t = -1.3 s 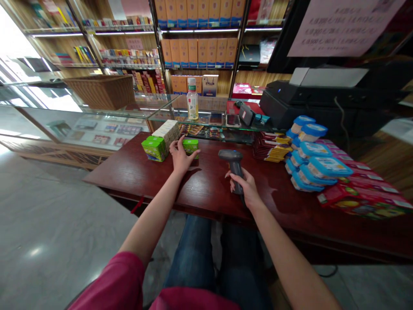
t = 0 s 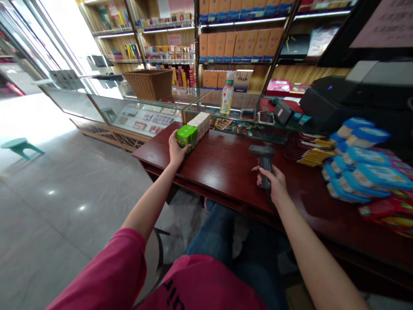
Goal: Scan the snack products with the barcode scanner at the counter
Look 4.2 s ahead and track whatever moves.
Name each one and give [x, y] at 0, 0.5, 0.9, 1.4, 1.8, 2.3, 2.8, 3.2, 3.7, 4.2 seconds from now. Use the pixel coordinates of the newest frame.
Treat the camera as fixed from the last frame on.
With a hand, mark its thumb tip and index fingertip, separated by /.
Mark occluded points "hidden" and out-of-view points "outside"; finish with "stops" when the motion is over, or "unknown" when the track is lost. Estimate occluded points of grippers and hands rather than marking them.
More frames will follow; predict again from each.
handheld barcode scanner: [264, 158] [330, 170] [335, 171] [306, 167] [302, 167] [301, 163] [267, 146] [269, 145] [300, 145] [329, 165]
yellow and maroon snack packet: hidden hidden [314, 142] [277, 146] [277, 150] [236, 142] [218, 134] [221, 133] [218, 130] [218, 130]
left hand: [189, 146]/[179, 130] [238, 157]/[240, 136] [299, 153]/[313, 143] [269, 149]/[268, 146] [267, 152]/[270, 148] [227, 143]/[233, 141] [229, 144]/[223, 136] [225, 138]/[221, 133] [239, 140]/[241, 130] [288, 151]/[297, 146]
right hand: [259, 168]/[261, 165] [305, 179]/[316, 175] [310, 178]/[322, 177] [300, 181]/[301, 179] [295, 182]/[297, 178] [293, 173]/[292, 172] [263, 155]/[263, 156] [266, 154]/[265, 155] [284, 155]/[293, 155] [307, 170]/[318, 171]

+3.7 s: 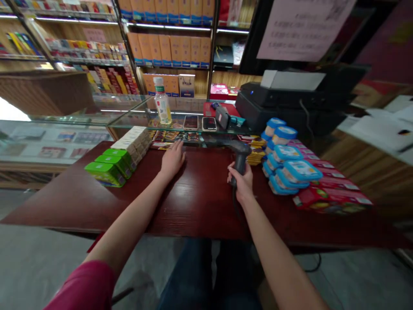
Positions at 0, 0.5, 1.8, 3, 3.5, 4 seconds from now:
handheld barcode scanner: [240, 153] [266, 168] [228, 174] [250, 164] [265, 170] [206, 166]
yellow and maroon snack packet: hidden [241, 151] [173, 148] [163, 145] stops
yellow and maroon snack packet: hidden hidden hidden hidden [245, 155] [189, 147]
left hand: [187, 154]/[186, 142] [233, 158]/[239, 152] [163, 155]/[169, 150] [185, 158]/[184, 145] [236, 160]/[243, 152] [181, 154]/[181, 149]
right hand: [228, 167]/[237, 164] [251, 178]/[260, 176] [225, 192]/[226, 186] [239, 176]/[248, 171] [250, 182]/[259, 178] [205, 183]/[209, 176]

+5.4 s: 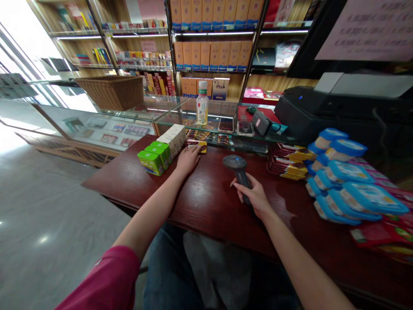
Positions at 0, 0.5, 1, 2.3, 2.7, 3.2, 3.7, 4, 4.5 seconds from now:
handheld barcode scanner: [237, 168] [245, 166] [308, 182] [231, 166] [235, 165] [237, 165] [292, 175] [313, 183] [273, 178]
yellow and maroon snack packet: hidden hidden [281, 161] [222, 147] [204, 142] [197, 142] stops
yellow and maroon snack packet: hidden hidden hidden hidden hidden hidden hidden [288, 165] [235, 155]
left hand: [198, 155]/[200, 146] [201, 153]/[196, 141] [262, 172]/[271, 156] [217, 152]/[216, 148] [199, 148]/[206, 142] [193, 150]/[196, 140] [223, 160]/[228, 151] [278, 171]/[286, 162] [229, 159]/[230, 156]
right hand: [233, 183]/[236, 180] [239, 179]/[242, 177] [292, 191]/[299, 189] [226, 181]/[231, 174] [229, 179]/[234, 176] [232, 178]/[235, 176] [279, 185]/[286, 183] [298, 189]/[303, 190] [267, 191]/[266, 187]

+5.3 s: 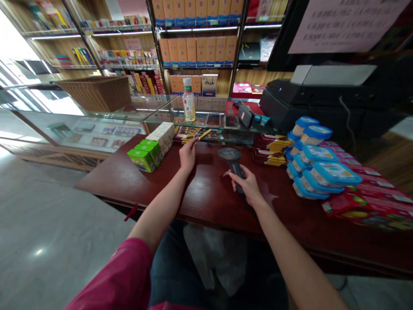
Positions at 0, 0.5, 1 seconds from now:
handheld barcode scanner: [232, 159] [230, 159] [247, 156]
yellow and maroon snack packet: [203, 136] [186, 135] [187, 136]
left hand: [196, 143]/[199, 139] [179, 143]/[184, 134] [186, 148]/[189, 137]
right hand: [228, 172]/[231, 170] [227, 172]/[230, 171] [239, 165]/[243, 166]

